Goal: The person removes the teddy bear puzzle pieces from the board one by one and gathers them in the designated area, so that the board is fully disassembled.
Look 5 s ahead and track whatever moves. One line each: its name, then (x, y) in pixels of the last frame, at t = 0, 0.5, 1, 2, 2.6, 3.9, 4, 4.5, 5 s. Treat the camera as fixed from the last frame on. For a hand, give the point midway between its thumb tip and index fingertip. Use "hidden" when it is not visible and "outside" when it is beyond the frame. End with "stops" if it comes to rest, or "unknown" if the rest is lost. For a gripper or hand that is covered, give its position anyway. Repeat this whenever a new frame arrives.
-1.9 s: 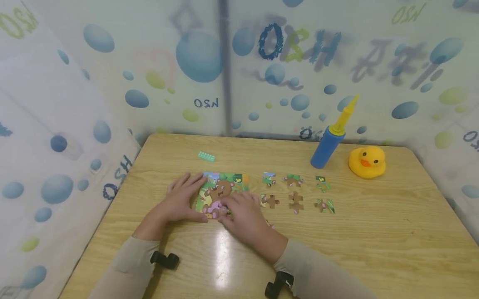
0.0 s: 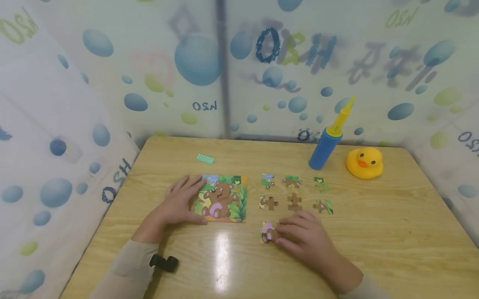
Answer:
purple and brown puzzle piece: (272, 233) (292, 235) (293, 236) (290, 233) hidden (295, 235) stops
right hand: (271, 236) (294, 240) (295, 240) (287, 231) (248, 225) (230, 216) (229, 216) (229, 210) (228, 211)

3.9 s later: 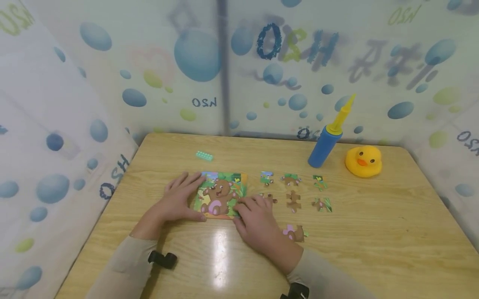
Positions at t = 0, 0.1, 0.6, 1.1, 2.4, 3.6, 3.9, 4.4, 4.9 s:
green leafy corner puzzle piece: (235, 208) (235, 208) (235, 208) (236, 209) (237, 213) (313, 224) (328, 234) stops
right hand: (229, 213) (229, 214) (228, 208) (227, 209) (227, 214) (306, 222) (318, 231) (319, 235) (319, 237)

